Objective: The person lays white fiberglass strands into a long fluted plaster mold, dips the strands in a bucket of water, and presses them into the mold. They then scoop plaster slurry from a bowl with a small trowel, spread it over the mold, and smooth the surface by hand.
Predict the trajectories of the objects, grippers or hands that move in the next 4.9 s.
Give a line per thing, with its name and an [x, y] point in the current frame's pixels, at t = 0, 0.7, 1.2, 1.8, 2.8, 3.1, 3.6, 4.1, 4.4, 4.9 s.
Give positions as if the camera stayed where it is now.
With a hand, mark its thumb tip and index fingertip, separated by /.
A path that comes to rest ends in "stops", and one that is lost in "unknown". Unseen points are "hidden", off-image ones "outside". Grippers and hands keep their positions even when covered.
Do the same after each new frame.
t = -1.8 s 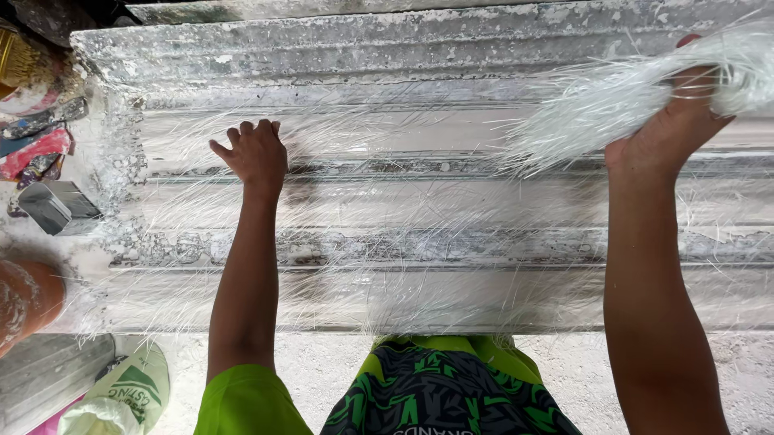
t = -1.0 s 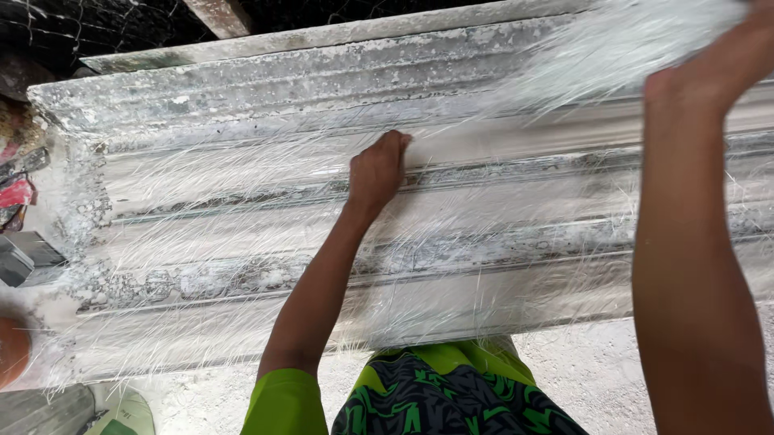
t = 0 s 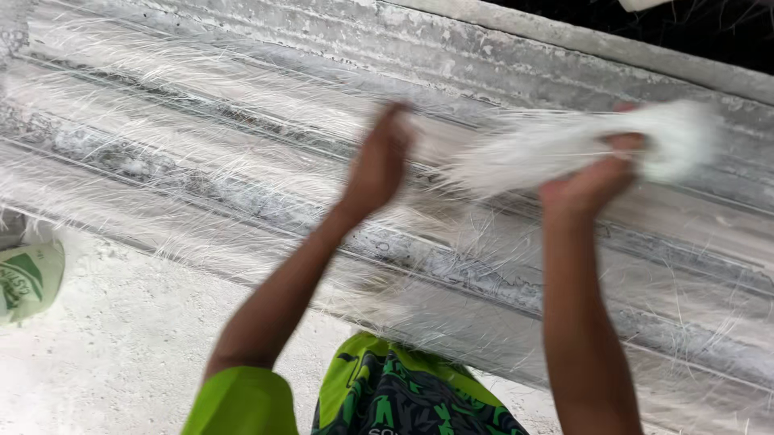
bundle of white fiberglass strands: [580, 145] [575, 149] [747, 180] outside outside outside outside outside outside outside
left hand: [401, 134]/[401, 116] [465, 171]/[465, 152] [430, 148]/[419, 128] [467, 153]/[452, 140] [622, 222]/[617, 228] [551, 180]/[534, 171] [594, 198]/[591, 196] [755, 243]/[752, 244] [624, 192]/[602, 184] [692, 226]/[678, 223]
right hand: [650, 129]/[653, 108] [618, 138]/[639, 119] outside outside outside outside outside outside outside outside

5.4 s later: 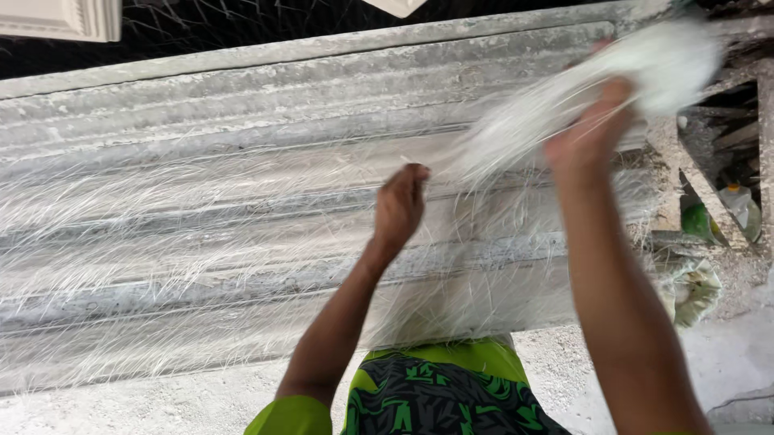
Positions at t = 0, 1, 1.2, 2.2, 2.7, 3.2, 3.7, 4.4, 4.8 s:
bundle of white fiberglass strands: [587, 94] [641, 74] [610, 92] [671, 96] outside outside [710, 110] outside [726, 114]
left hand: [423, 172]/[428, 172] [441, 154]/[435, 151] [512, 163]/[510, 164] [480, 146]/[457, 119] [496, 144]/[481, 148] [569, 136]/[559, 139] [641, 142]/[635, 145] [543, 144]/[527, 143] [642, 145]/[632, 143]
right hand: [619, 75]/[609, 51] [680, 56]/[660, 42] [636, 74]/[614, 68] [722, 77]/[679, 73] outside outside outside/[747, 63] outside outside/[748, 82]

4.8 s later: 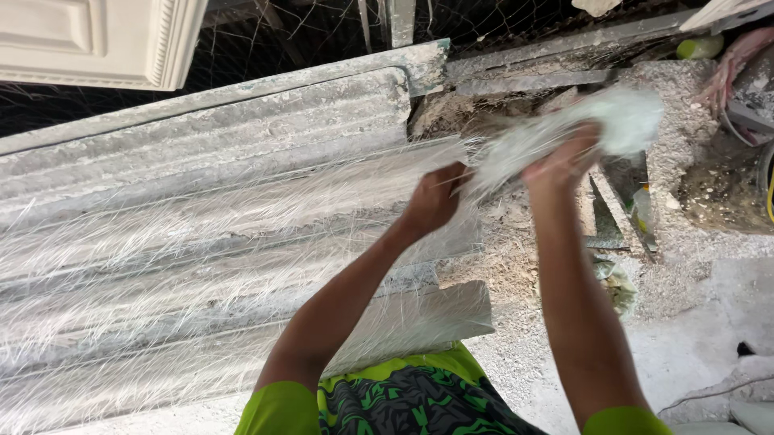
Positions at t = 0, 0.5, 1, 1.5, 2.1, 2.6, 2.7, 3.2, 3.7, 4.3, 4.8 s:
bundle of white fiberglass strands: [566, 133] [715, 113] [582, 87] [292, 178] [134, 337] [61, 427] [34, 424] outside outside outside outside
left hand: [472, 175]/[472, 172] [407, 158]/[406, 155] [358, 156]/[338, 133] [198, 362]/[224, 356] outside outside outside outside outside outside outside
right hand: [621, 136]/[582, 100] outside [626, 64]/[597, 33] [271, 135]/[269, 145] [96, 327]/[95, 322] [33, 424]/[38, 420] [8, 424]/[16, 420] outside outside outside outside

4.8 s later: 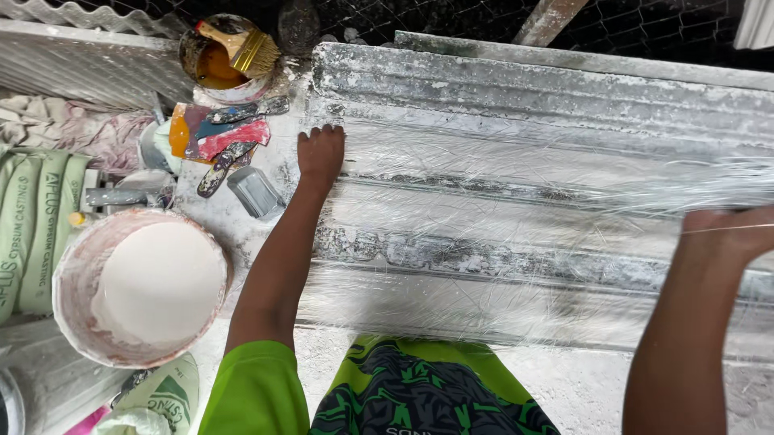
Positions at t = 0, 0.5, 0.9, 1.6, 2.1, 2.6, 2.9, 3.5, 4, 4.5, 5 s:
bundle of white fiberglass strands: [720, 187] [589, 198] [531, 253] [651, 180] [516, 235] [613, 238] [559, 226] [387, 283] [204, 365] [6, 350] outside
left hand: [336, 139]/[337, 134] [418, 190]/[411, 169] [389, 266]/[400, 268] [355, 194]/[360, 190] [451, 259]/[454, 254] [303, 277]/[299, 276] [266, 279]/[259, 272] [303, 359]/[291, 347] outside outside outside
right hand: outside/[766, 144] [617, 183]/[616, 166] [548, 235]/[546, 224] [708, 198]/[679, 160] [543, 227]/[529, 210] [652, 230]/[637, 216] [590, 205]/[577, 198] [379, 260]/[376, 250] [189, 358]/[182, 346] [12, 341]/outside outside

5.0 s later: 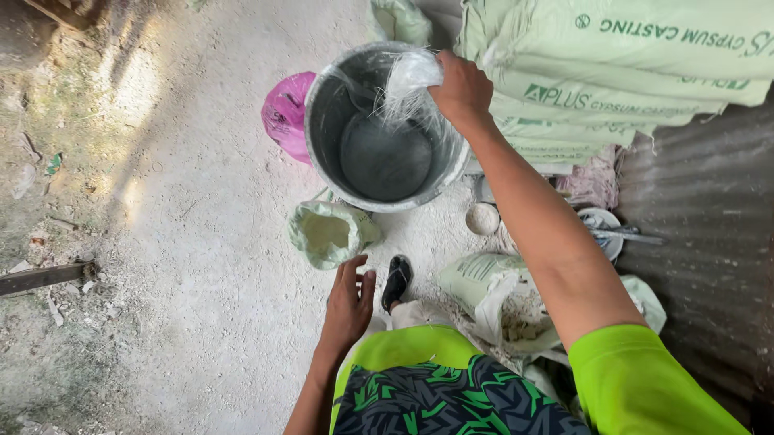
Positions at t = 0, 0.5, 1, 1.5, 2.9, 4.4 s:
bundle of white fiberglass strands: [409, 85] [395, 58] [405, 50] [407, 35] hidden hidden
left hand: [373, 273]/[366, 258] [369, 273]/[356, 256] [371, 273]/[360, 256] [371, 278]/[359, 261] [389, 393]/[394, 377] outside/[603, 426]
right hand: [432, 85]/[440, 59] [421, 39]/[434, 19] [426, 18]/[437, 4] [422, 16]/[437, 10] outside/[417, 421] outside

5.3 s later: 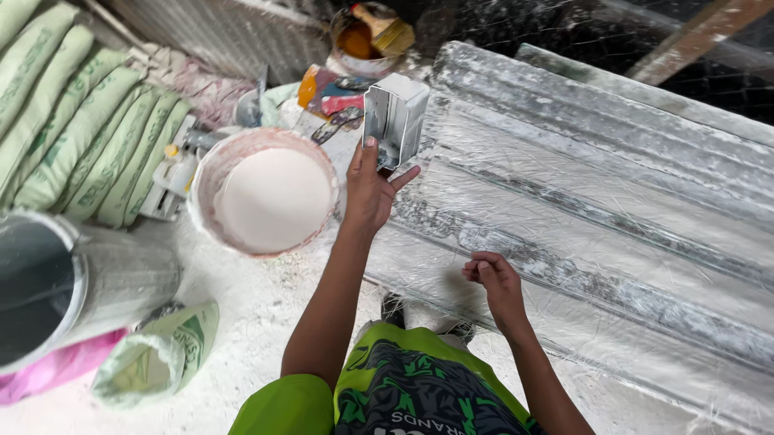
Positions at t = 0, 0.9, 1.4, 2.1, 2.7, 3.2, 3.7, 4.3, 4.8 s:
small rectangular metal scoop: [394, 121] [283, 178] [280, 189] [292, 195] [277, 170] [296, 170] [362, 217] [357, 226] [370, 230]
left hand: [370, 145]/[382, 135] [285, 200]/[288, 176] [288, 187]/[274, 177] [296, 195]/[287, 192] [252, 186]/[255, 168] [261, 185]/[272, 171] [332, 223]/[336, 222] [334, 223]/[337, 211] [353, 227]/[353, 214]
right hand: [482, 263]/[473, 257] [458, 264]/[446, 262] [468, 271]/[456, 267] [462, 276]/[451, 271] [475, 277]/[464, 272] [492, 286]/[482, 279] [540, 368]/[534, 356] [529, 405]/[525, 393] [520, 409]/[515, 398]

